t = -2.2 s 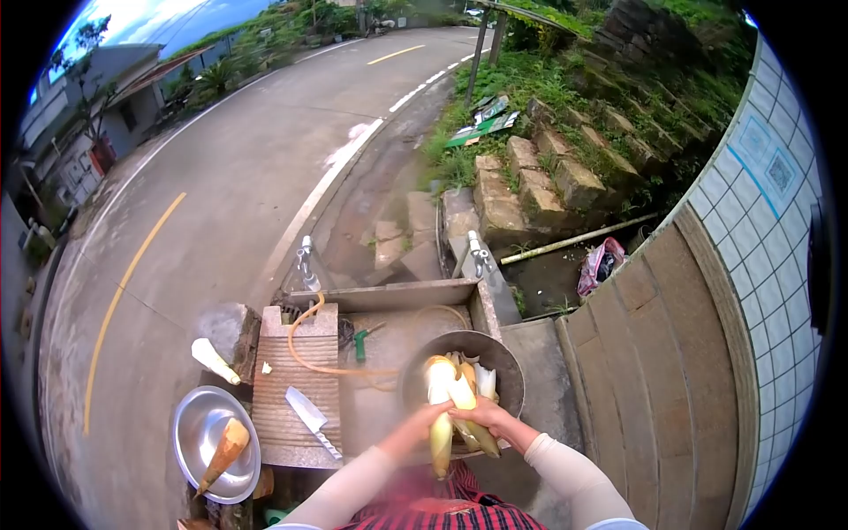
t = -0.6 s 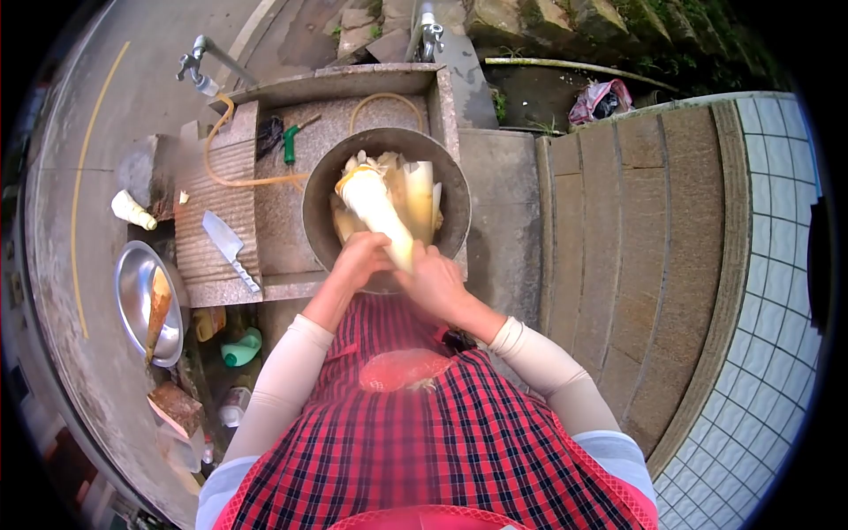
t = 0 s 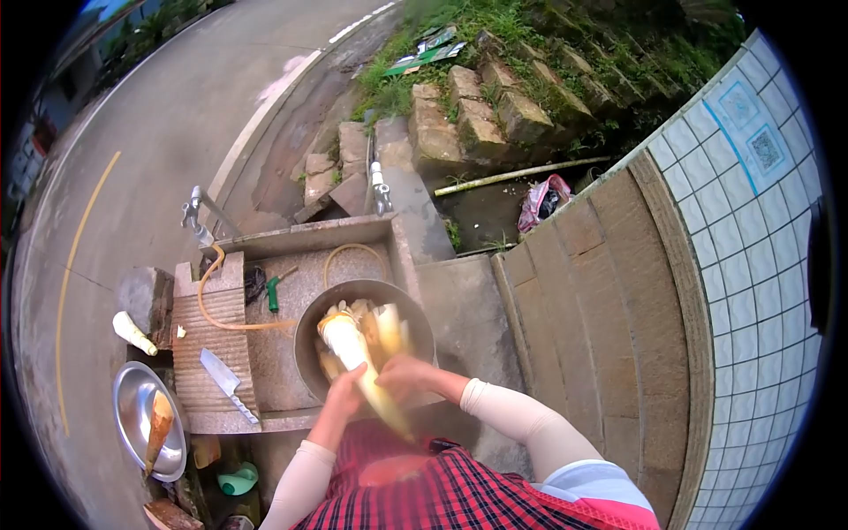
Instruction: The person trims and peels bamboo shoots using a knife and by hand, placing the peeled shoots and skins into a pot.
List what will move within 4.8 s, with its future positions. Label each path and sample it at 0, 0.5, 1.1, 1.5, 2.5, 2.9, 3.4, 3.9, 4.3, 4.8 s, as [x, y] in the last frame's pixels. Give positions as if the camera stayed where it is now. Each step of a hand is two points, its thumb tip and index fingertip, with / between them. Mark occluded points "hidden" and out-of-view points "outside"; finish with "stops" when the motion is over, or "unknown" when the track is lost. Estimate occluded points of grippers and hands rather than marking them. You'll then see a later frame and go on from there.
left hand: [362, 364]/[368, 361] [362, 372]/[368, 369] [364, 386]/[370, 373] [372, 405]/[379, 387] [362, 371]/[384, 371] [377, 397]/[376, 392] [384, 406]/[379, 399] [386, 409]/[376, 402] [384, 408]/[377, 402] [362, 391]/[373, 400]
right hand: [374, 383]/[380, 384] [373, 404]/[379, 376] [370, 404]/[381, 378] [373, 400]/[377, 376] [374, 380]/[373, 386] [366, 369]/[368, 372] [365, 369]/[367, 374] [367, 368]/[367, 369] [371, 374]/[367, 377] [362, 371]/[369, 376]

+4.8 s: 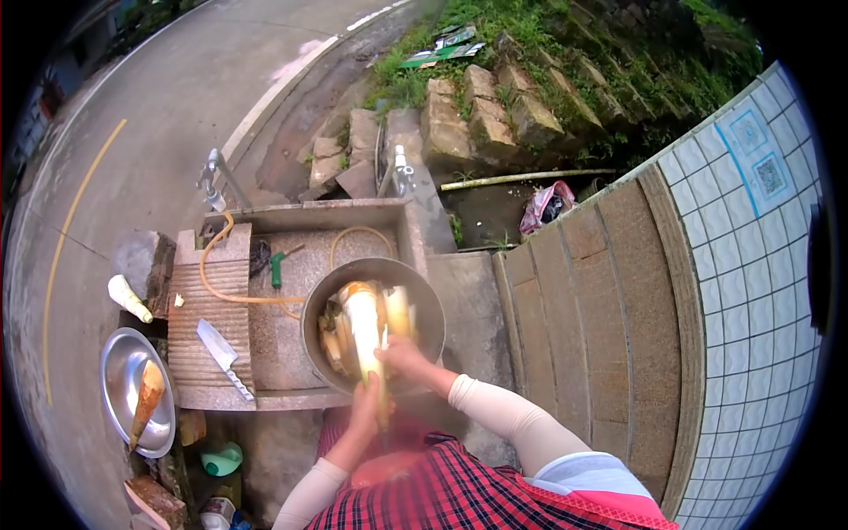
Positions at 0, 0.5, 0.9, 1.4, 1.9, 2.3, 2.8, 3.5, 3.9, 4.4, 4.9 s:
long pale bamboo shoot with green tip: [367, 344] [359, 344] [351, 347] [356, 358] [355, 353] [359, 350] [373, 352] [371, 351] [370, 351] [375, 353] [377, 343]
left hand: [372, 371]/[381, 381] [347, 354]/[371, 367] [342, 358]/[358, 375] [363, 385]/[367, 387] [358, 384]/[368, 384] [370, 395]/[365, 399] [390, 402]/[386, 402] [391, 403]/[380, 399] [393, 396]/[386, 395] [352, 336]/[349, 356] [384, 334]/[379, 338]
right hand: [373, 350]/[379, 356] [401, 394]/[403, 394] [422, 348]/[431, 344] [363, 348]/[357, 351] [359, 360]/[353, 359] [374, 357]/[365, 351] [383, 373]/[372, 372] [375, 373]/[367, 366] [381, 364]/[372, 366] [377, 350]/[367, 365] [395, 352]/[391, 364]

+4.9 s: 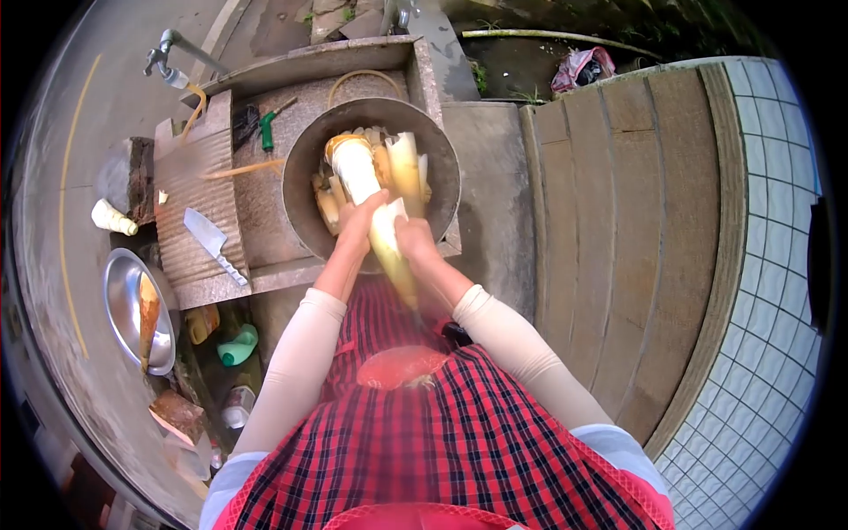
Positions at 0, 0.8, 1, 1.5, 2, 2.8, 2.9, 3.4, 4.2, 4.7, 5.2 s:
long pale bamboo shoot with green tip: [370, 205] [349, 216] [337, 217] stops
narrow yellow-green husk strip: [391, 238] [412, 189] [390, 173] stops
left hand: [383, 192]/[379, 196] [342, 182]/[364, 187] [338, 209]/[350, 216] [383, 234]/[388, 219] [400, 244]/[405, 236] [428, 261]/[424, 260] [430, 266]/[426, 263] [433, 265]/[429, 261] [450, 263]/[443, 261] [452, 256]/[437, 264] [408, 251]/[410, 236]
right hand: [398, 214]/[393, 228] [431, 198]/[440, 191] [402, 218]/[401, 218] [406, 222]/[395, 229] [408, 237]/[380, 248] [421, 260]/[380, 263] [423, 262]/[385, 270] [424, 261]/[392, 264] [438, 258]/[415, 272] [436, 264]/[395, 266] [416, 236]/[416, 237]

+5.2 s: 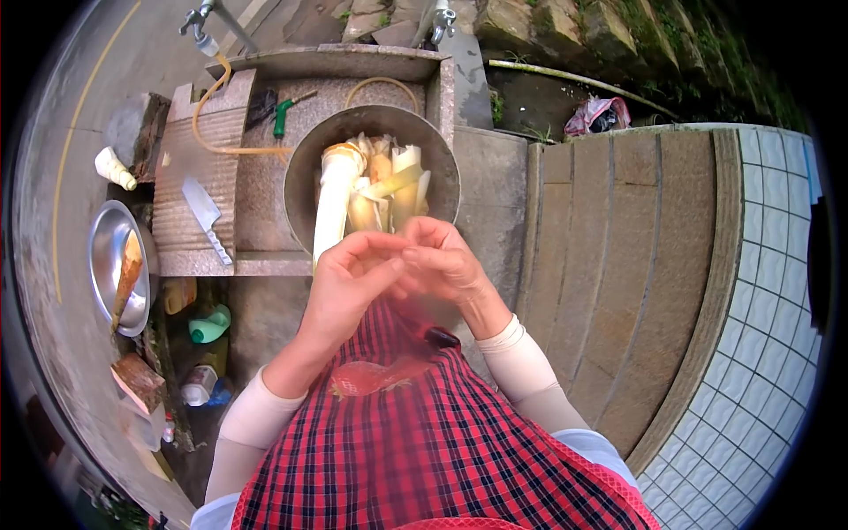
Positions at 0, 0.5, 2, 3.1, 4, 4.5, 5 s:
long pale bamboo shoot with green tip: [333, 212] [333, 212] [333, 212] [316, 216] [326, 209] [332, 208] [320, 218]
left hand: [398, 260]/[403, 246] [391, 255]/[394, 243] [413, 288]/[405, 288] [343, 287]/[345, 284] [354, 294]/[339, 278] [352, 294]/[339, 275] [327, 287]/[331, 280]
right hand: [409, 247]/[409, 248] [405, 242]/[412, 247] [416, 283]/[422, 282] [356, 248]/[341, 243] [357, 259]/[336, 226] [348, 255]/[336, 223] [374, 229]/[366, 218]

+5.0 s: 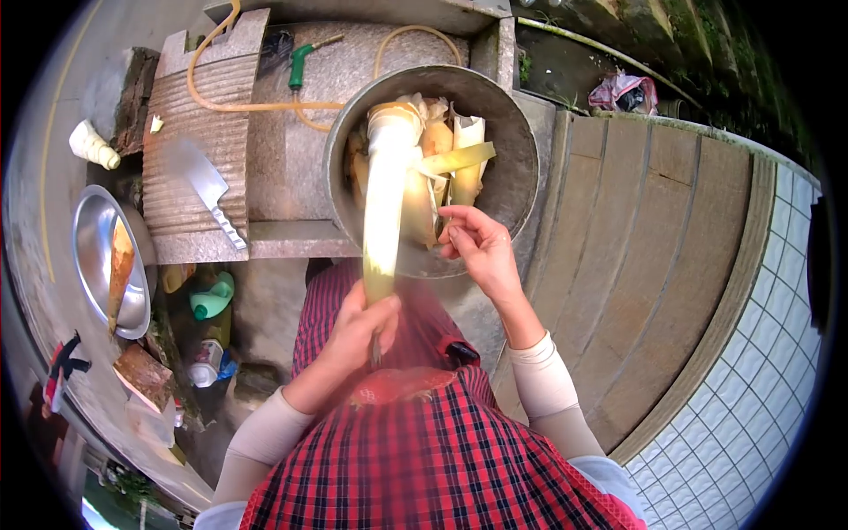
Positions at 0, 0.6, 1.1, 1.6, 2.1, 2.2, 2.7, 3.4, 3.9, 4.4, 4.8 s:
long pale bamboo shoot with green tip: [384, 212] [380, 212] [382, 209] [380, 207] [384, 194] stops
steel kitchen knife: [209, 187] [209, 187] [209, 187] [209, 187] [209, 187] [209, 187] [207, 184] [207, 178] [194, 147] [176, 175] [149, 196]
left hand: [395, 300]/[395, 288] [379, 296]/[395, 277] [385, 295]/[400, 277] [374, 308]/[381, 292] [321, 304]/[321, 282] [288, 298]/[294, 278] [157, 319]/[165, 302] [152, 302]/[164, 286] [157, 288]/[169, 269] [105, 316]/[106, 278] [134, 314]/[134, 289]
right hand: [452, 229]/[441, 213] [403, 204]/[381, 219] [415, 206]/[407, 205] [456, 252]/[449, 254] [308, 266]/[308, 289] [219, 264]/[223, 265] [210, 228]/[214, 206] [213, 218]/[208, 189] [171, 198]/[189, 166] [158, 219]/[172, 201] [150, 272]/[179, 203]

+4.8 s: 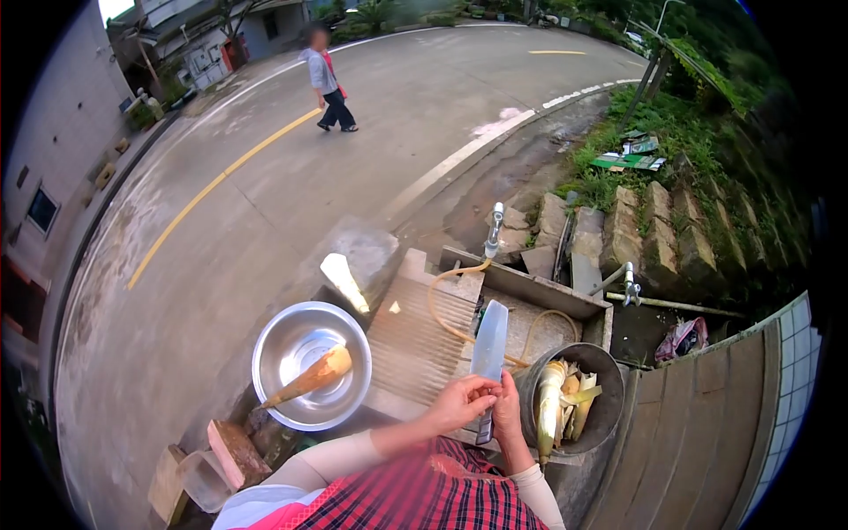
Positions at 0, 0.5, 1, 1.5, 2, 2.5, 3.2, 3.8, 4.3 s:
steel kitchen knife: [489, 358] [481, 369] [482, 368] [485, 371] [487, 376] [479, 383] [549, 399] [582, 429] [597, 426]
left hand: [494, 397]/[499, 387] [502, 402]/[508, 401] [511, 408]/[512, 407] [497, 392]/[502, 394] [497, 393]/[503, 397] [510, 417]/[511, 418] [482, 395]/[497, 382] [567, 446]/[552, 452] [561, 450]/[555, 452]
right hand: [497, 387]/[492, 369] [504, 396]/[481, 382] [510, 398]/[480, 387] [499, 393]/[480, 378] [501, 397]/[484, 392] [511, 419]/[480, 401] [553, 415]/[546, 410] [586, 435]/[582, 437] [601, 431]/[600, 434]

